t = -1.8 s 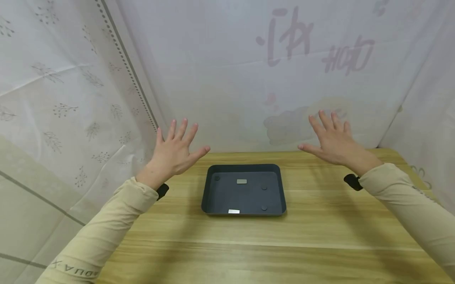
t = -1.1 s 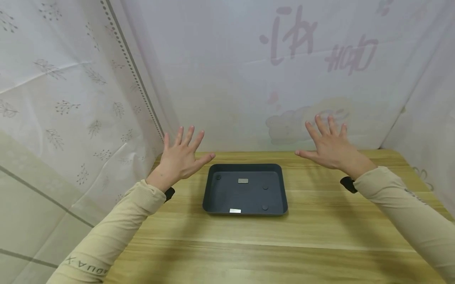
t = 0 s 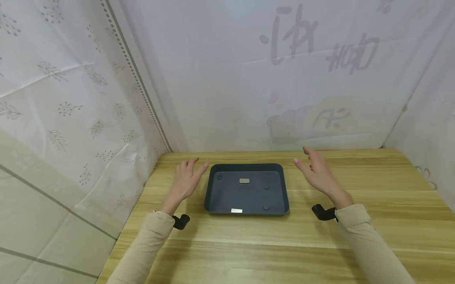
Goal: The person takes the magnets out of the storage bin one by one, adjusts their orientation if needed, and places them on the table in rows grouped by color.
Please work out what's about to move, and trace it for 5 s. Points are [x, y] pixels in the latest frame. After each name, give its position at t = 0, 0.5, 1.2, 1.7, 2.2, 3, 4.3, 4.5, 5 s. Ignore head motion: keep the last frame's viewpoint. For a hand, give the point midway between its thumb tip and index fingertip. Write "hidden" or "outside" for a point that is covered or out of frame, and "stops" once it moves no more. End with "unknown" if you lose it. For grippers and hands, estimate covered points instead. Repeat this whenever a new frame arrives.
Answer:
left hand: [197, 161] [201, 182] [203, 189] stops
right hand: [295, 154] [282, 180] [280, 182] [279, 179] [250, 191] [232, 209] stops

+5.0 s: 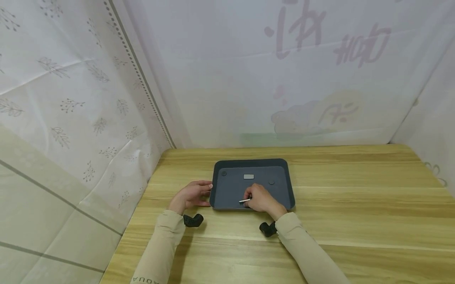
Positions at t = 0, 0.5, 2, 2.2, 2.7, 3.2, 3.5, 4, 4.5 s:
silver rectangular magnet: [245, 200] [245, 198] [248, 188] [249, 184] [258, 178] [270, 174] [279, 171] [292, 167] [300, 168]
right hand: [239, 206] [238, 202] [238, 190] [240, 186] [248, 180] [260, 177] [269, 173] [283, 168] [292, 169]

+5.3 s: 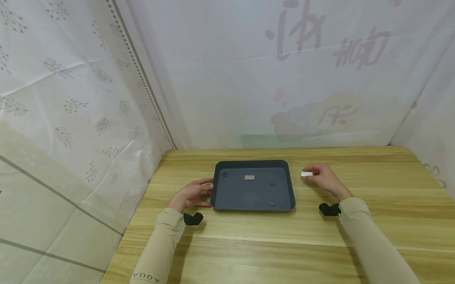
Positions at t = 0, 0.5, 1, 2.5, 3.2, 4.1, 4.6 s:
right hand: [298, 175] [298, 175] [297, 176] [297, 175] [297, 175] [294, 163] [277, 155]

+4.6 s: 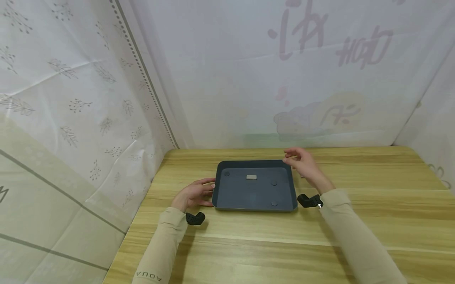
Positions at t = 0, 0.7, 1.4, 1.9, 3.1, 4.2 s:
right hand: [279, 155] [257, 163] [249, 179] [247, 178] [245, 182] [246, 185]

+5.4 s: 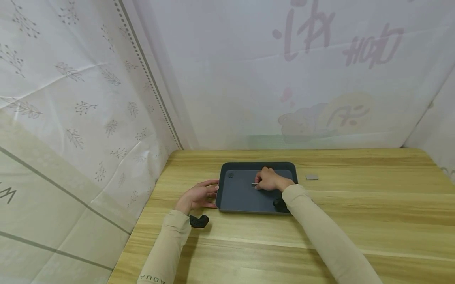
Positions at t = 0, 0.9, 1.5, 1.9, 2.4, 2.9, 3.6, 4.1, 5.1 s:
silver rectangular magnet: [256, 184] [257, 183] [258, 182] [259, 178] [261, 174] [265, 173] [268, 171] [271, 170] [288, 163]
right hand: [251, 188] [251, 185] [253, 185] [253, 180] [254, 177] [257, 175] [259, 174] [261, 172] [280, 164]

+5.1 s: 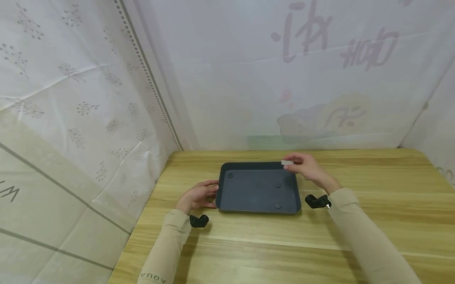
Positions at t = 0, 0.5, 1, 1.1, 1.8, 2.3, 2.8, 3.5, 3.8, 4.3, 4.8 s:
silver rectangular magnet: [287, 163] [297, 162] [307, 160] [309, 160] [320, 162] [327, 165] [333, 168] [335, 174] [335, 177] stops
right hand: [279, 163] [289, 164] [299, 161] [301, 161] [314, 163] [321, 166] [325, 168] [327, 175] [327, 178] stops

